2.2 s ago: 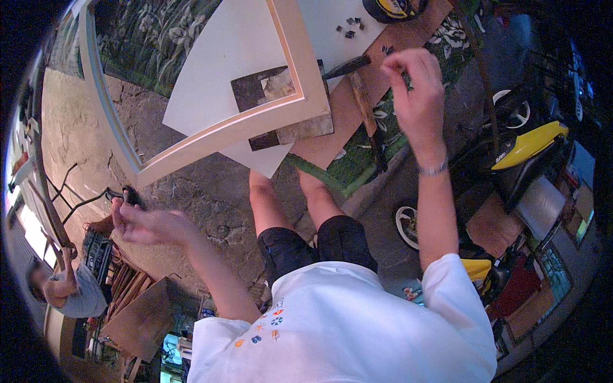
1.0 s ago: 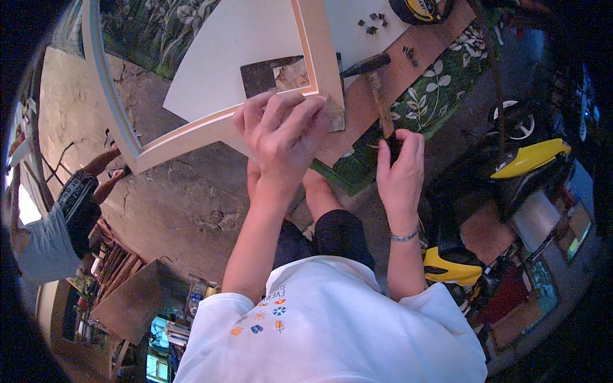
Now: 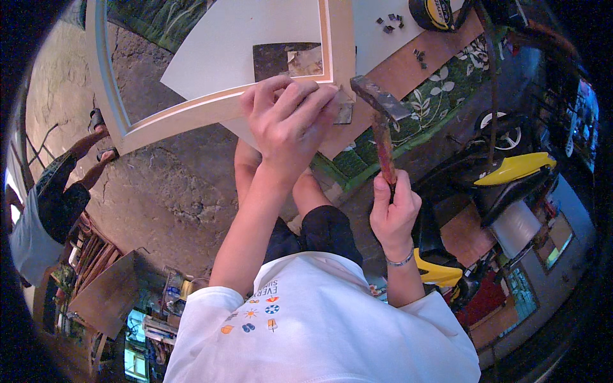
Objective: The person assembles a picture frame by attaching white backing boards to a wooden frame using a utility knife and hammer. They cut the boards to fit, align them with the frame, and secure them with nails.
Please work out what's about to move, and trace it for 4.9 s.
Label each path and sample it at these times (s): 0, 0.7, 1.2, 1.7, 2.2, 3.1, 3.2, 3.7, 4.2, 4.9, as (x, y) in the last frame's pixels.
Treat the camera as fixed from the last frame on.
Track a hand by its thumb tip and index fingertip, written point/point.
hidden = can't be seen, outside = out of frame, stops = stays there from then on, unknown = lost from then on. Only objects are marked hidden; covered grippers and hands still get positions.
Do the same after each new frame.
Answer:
hammer with worn wooden handle: (382, 137) (382, 142) (383, 135) (449, 167) (382, 138) (392, 113) (392, 111) (420, 103) (392, 89) (398, 104)
small metal V-nail: hidden hidden hidden hidden hidden hidden hidden (363, 83) (326, 113) (341, 93)
left hand: (329, 104)/(329, 93) (329, 104)/(330, 93) (331, 103)/(331, 92) (317, 110)/(318, 101) (318, 114)/(319, 108) (352, 77)/(351, 64) (368, 44)/(369, 33) (354, 86)/(356, 70) (318, 118)/(313, 108) (331, 102)/(333, 92)
right hand: (373, 177)/(381, 174) (372, 178)/(379, 175) (379, 177)/(384, 176) (392, 187)/(393, 192) (383, 182)/(384, 180) (382, 146)/(385, 152) (381, 144)/(384, 151) (386, 142)/(376, 149) (364, 141)/(359, 151) (370, 154)/(364, 155)

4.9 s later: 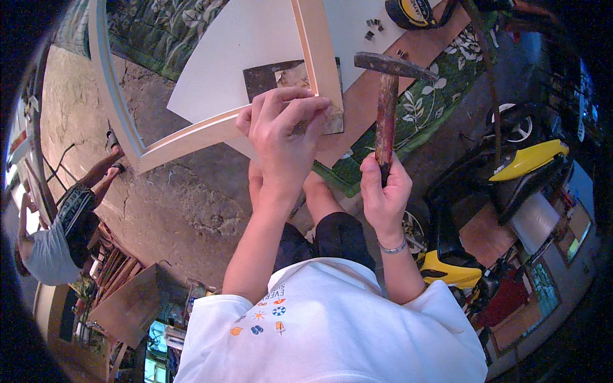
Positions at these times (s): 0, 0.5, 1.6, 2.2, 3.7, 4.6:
hammer with worn wooden handle: (387, 108) (387, 107) (376, 143) (381, 148) (448, 184) (389, 119)
left hand: (322, 114)/(321, 104) (322, 114)/(318, 101) (324, 118)/(322, 108) (326, 116)/(323, 107) (317, 128)/(320, 117) (361, 39)/(353, 31)
right hand: (365, 160)/(362, 162) (365, 160)/(363, 164) (373, 181)/(382, 182) (376, 182)/(386, 179) (380, 183)/(387, 188) (379, 154)/(381, 159)

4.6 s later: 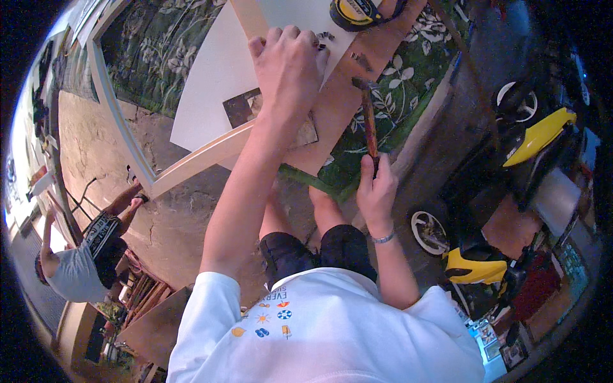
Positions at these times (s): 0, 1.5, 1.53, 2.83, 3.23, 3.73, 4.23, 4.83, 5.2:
hammer with worn wooden handle: (369, 121) (355, 115) (357, 116) (353, 147) (354, 149) (412, 146) (353, 145) (367, 154) (396, 145)
small metal V-nail: (320, 46) (304, 133) (303, 126) (306, 118) (309, 118) (309, 117) hidden hidden hidden
left hand: (321, 53)/(312, 47) (298, 146)/(296, 136) (297, 140)/(295, 129) (303, 133)/(299, 122) (304, 132)/(300, 123) (299, 138)/(296, 131) (298, 138)/(294, 133) (298, 139)/(291, 135) (317, 68)/(309, 57)
right hand: (364, 156)/(369, 161) (340, 174)/(340, 171) (342, 173)/(341, 171) (357, 185)/(365, 180) (362, 186)/(369, 181) (379, 194)/(382, 192) (365, 184)/(376, 190) (364, 187)/(370, 193) (382, 188)/(378, 195)

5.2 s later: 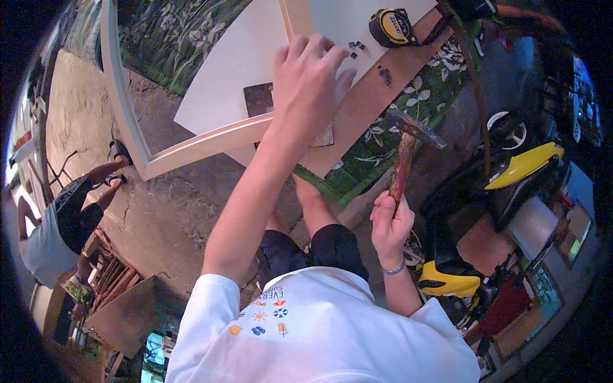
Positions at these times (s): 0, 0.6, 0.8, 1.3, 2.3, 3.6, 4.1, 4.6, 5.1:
hammer with worn wooden handle: (403, 159) (408, 140) (385, 120) (358, 110) (376, 140) (366, 144) (368, 147) (362, 143) (393, 153)
small metal V-nail: hidden (351, 104) (342, 178) (328, 173) (315, 112) (319, 111) stops
left hand: (347, 73)/(341, 61) (345, 117)/(342, 112) (337, 181)/(334, 174) (323, 175)/(319, 168) (307, 124)/(308, 115) (313, 128)/(311, 116) stops
right hand: (387, 197)/(378, 204) (374, 185)/(368, 184) (346, 181)/(344, 170) (333, 172)/(333, 168) (357, 185)/(359, 181) (360, 186)/(365, 180) (362, 186)/(367, 180) (363, 185)/(369, 180) (366, 187)/(372, 184)

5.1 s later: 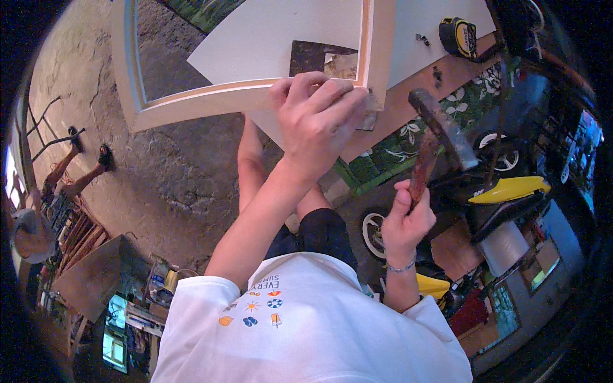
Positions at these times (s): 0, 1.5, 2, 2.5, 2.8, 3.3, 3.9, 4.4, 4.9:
hammer with worn wooden handle: (427, 155) (476, 189) (446, 160) (422, 154) (435, 158) (440, 143) (404, 126) (432, 136) (423, 143)
small metal V-nail: hidden hidden hidden hidden (415, 35) (396, 174) (370, 181) (374, 108) (375, 107)
left hand: (357, 109)/(361, 95) (341, 113)/(345, 101) (345, 112)/(344, 102) (369, 105)/(365, 88) (411, 40)/(413, 30) (377, 164)/(389, 155) (361, 189)/(359, 177) (359, 119)/(369, 109) (362, 121)/(368, 108)
right hand: (394, 183)/(398, 181) (404, 186)/(402, 192) (402, 186)/(403, 195) (403, 187)/(393, 193) (413, 189)/(400, 195) (392, 184)/(390, 178) (374, 182)/(373, 178) (390, 177)/(389, 173) (389, 183)/(388, 181)

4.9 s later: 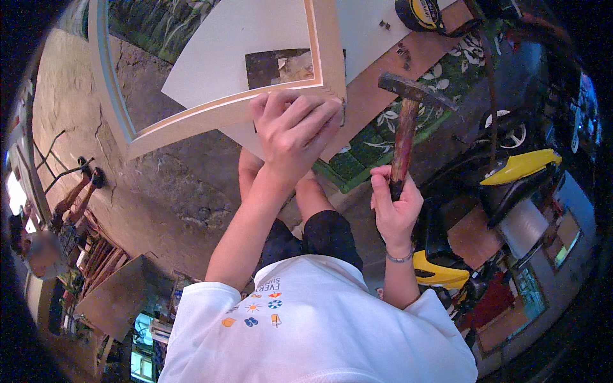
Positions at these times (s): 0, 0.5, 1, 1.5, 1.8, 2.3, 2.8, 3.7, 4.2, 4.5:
hammer with worn wooden handle: (405, 129) (400, 136) (386, 140) (383, 149) (409, 159) (400, 152) (445, 170) (413, 151) (429, 191) (378, 144)
right hand: (374, 176)/(374, 174) (376, 180)/(376, 176) (374, 181)/(374, 177) (374, 185)/(380, 182) (377, 188)/(384, 185) (384, 190)/(388, 188) (395, 200)/(394, 199) (383, 189)/(383, 193) (381, 194)/(381, 195) (376, 184)/(378, 188)

